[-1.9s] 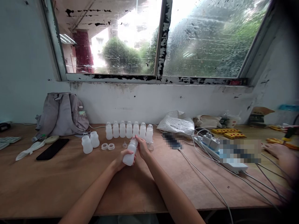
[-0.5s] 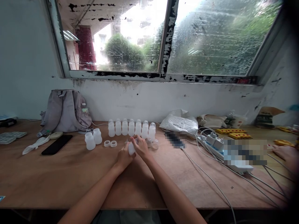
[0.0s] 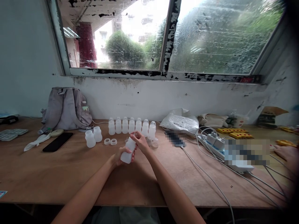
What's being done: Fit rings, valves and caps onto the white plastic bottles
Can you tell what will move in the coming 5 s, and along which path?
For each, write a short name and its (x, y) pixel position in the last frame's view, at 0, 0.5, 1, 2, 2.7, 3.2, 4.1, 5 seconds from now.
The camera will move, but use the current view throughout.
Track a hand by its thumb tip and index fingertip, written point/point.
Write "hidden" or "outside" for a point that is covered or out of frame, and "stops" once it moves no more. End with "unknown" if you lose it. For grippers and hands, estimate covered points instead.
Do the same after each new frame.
white plastic bottle: (128, 152) (129, 152) (130, 151) (109, 127) (105, 130) stops
white screw ring: (132, 139) (134, 140) (135, 140) (132, 148) (131, 149) (130, 144) (123, 142) (120, 142)
clear silicone nipple valve: (133, 136) (135, 136) (137, 137) (133, 145) (132, 146) (133, 143) (136, 142) (136, 142)
left hand: (130, 152)/(135, 150) (129, 141)/(136, 146) (135, 148)/(134, 144) (112, 130)/(110, 126) (110, 129)/(107, 122) (132, 147)/(133, 140) (124, 144)/(124, 138) (121, 143)/(120, 137)
right hand: (131, 136)/(131, 137) (137, 133)/(137, 139) (139, 132)/(136, 134) (133, 142)/(131, 144) (130, 146)/(131, 145) (135, 141)/(132, 141) (137, 140)/(134, 136) (137, 141)/(136, 140)

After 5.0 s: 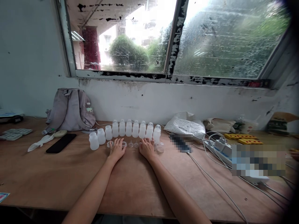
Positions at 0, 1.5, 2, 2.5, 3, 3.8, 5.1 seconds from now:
white plastic bottle: (115, 130) (115, 130) (116, 128) (116, 128) (135, 143) (139, 156) (144, 156)
white screw ring: hidden hidden hidden hidden hidden (142, 144) (150, 154)
clear dome cap: (115, 123) (115, 123) (115, 122) (125, 130) (137, 139) (147, 137) hidden
left hand: (125, 146)/(124, 139) (125, 145)/(125, 139) (121, 131)/(120, 125) (119, 125)/(117, 120) (140, 147)/(135, 136) (142, 151)/(147, 151) (144, 160)/(144, 152)
right hand: (142, 144)/(140, 143) (141, 145)/(139, 143) (143, 143)/(140, 139) (146, 141)/(142, 139) (145, 139)/(142, 137) (151, 132)/(146, 134) (149, 154)/(150, 152)

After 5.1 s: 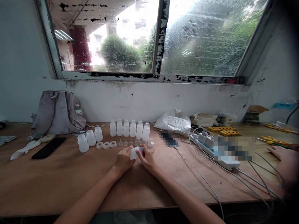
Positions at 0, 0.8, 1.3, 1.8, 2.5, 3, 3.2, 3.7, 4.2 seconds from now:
white plastic bottle: (134, 154) (125, 160) (130, 162) (129, 163) (126, 149) (120, 145) (107, 130) (105, 131) (105, 128)
white screw ring: (138, 151) (135, 146) (138, 151) (139, 154) (140, 151) (138, 154) (135, 153) (128, 150) (125, 151)
clear silicone nipple valve: hidden (137, 143) (141, 147) (142, 150) (142, 149) (139, 152) (137, 152) (130, 151) hidden
left hand: (133, 158)/(133, 150) (129, 152)/(136, 155) (132, 149)/(138, 158) (132, 150)/(138, 161) (130, 148)/(126, 141) (122, 139)/(121, 133) (108, 128)/(109, 123) (106, 127)/(106, 124) (126, 160)/(128, 148)
right hand: (137, 151)/(138, 149) (137, 151)/(137, 150) (145, 142)/(144, 147) (142, 144)/(143, 150) (143, 144)/(142, 147) (138, 149)/(138, 151) (137, 151)/(136, 152) (129, 150)/(129, 151) (126, 150)/(127, 152)

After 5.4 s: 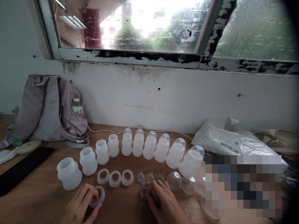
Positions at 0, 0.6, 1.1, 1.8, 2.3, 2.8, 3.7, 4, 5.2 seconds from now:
white plastic bottle: (127, 144) (127, 144) (127, 144) (126, 174) (158, 214) outside outside outside outside
white screw ring: (97, 196) (98, 195) hidden hidden (95, 202) stops
clear dome cap: (127, 133) (127, 133) (127, 133) (152, 168) (186, 215) outside outside outside (209, 214)
left hand: (99, 204)/(97, 200) (98, 204)/(98, 204) (119, 176)/(122, 163) (135, 187)/(131, 173) outside/(169, 212) outside outside outside outside
right hand: (151, 194)/(147, 195) (146, 195)/(148, 201) (157, 202)/(154, 198) (193, 223)/(186, 216) outside/(193, 221) outside outside outside (207, 205)/(202, 194)

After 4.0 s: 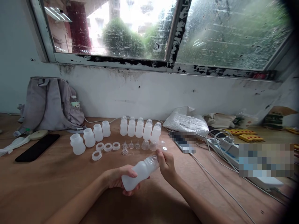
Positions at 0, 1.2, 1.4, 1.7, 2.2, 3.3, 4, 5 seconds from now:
white plastic bottle: (137, 175) (135, 174) (134, 160) (140, 171) (137, 178) (135, 163) (132, 156) (115, 129)
white screw ring: (149, 165) (146, 164) (139, 151) (149, 164) (149, 162) (151, 153) (145, 162) (145, 165)
clear silicone nipple valve: hidden (150, 160) (141, 147) (153, 163) (153, 160) (153, 152) (145, 160) (144, 163)
clear dome cap: (154, 162) (157, 152) stops
left hand: (136, 175)/(146, 179) (138, 178)/(143, 173) (139, 168)/(135, 152) (142, 180)/(144, 163) (135, 177)/(149, 178) (135, 163)/(139, 161) (135, 150)/(135, 143) (117, 123)/(116, 121)
right hand: (158, 150)/(162, 163) (156, 148)/(156, 145) (151, 152)/(149, 149) (143, 161)/(148, 167) (150, 164)/(146, 161) (156, 148)/(154, 148) (146, 157)/(144, 158) (142, 165)/(143, 163)

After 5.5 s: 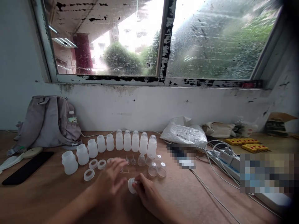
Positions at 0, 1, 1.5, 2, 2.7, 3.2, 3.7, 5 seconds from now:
white plastic bottle: (119, 141) (119, 141) (119, 141) (119, 141) (117, 142) (128, 190) (127, 186) (132, 194)
white screw ring: (132, 185) (101, 174) (99, 168) hidden hidden (98, 172) stops
clear silicone nipple valve: (135, 183) (127, 167) stops
left hand: (124, 178)/(129, 163) (101, 180)/(102, 176) (98, 175)/(100, 169) (108, 164)/(110, 159) (120, 142)/(118, 135) (134, 199)/(137, 177) (133, 196)/(131, 175) (135, 205)/(133, 187)
right hand: (136, 183)/(136, 186) (128, 168)/(128, 167) (128, 169)/(128, 165) (128, 169)/(128, 160) (143, 176)/(141, 168) (145, 174)/(141, 176) (135, 189)/(135, 184) (147, 176)/(150, 188)

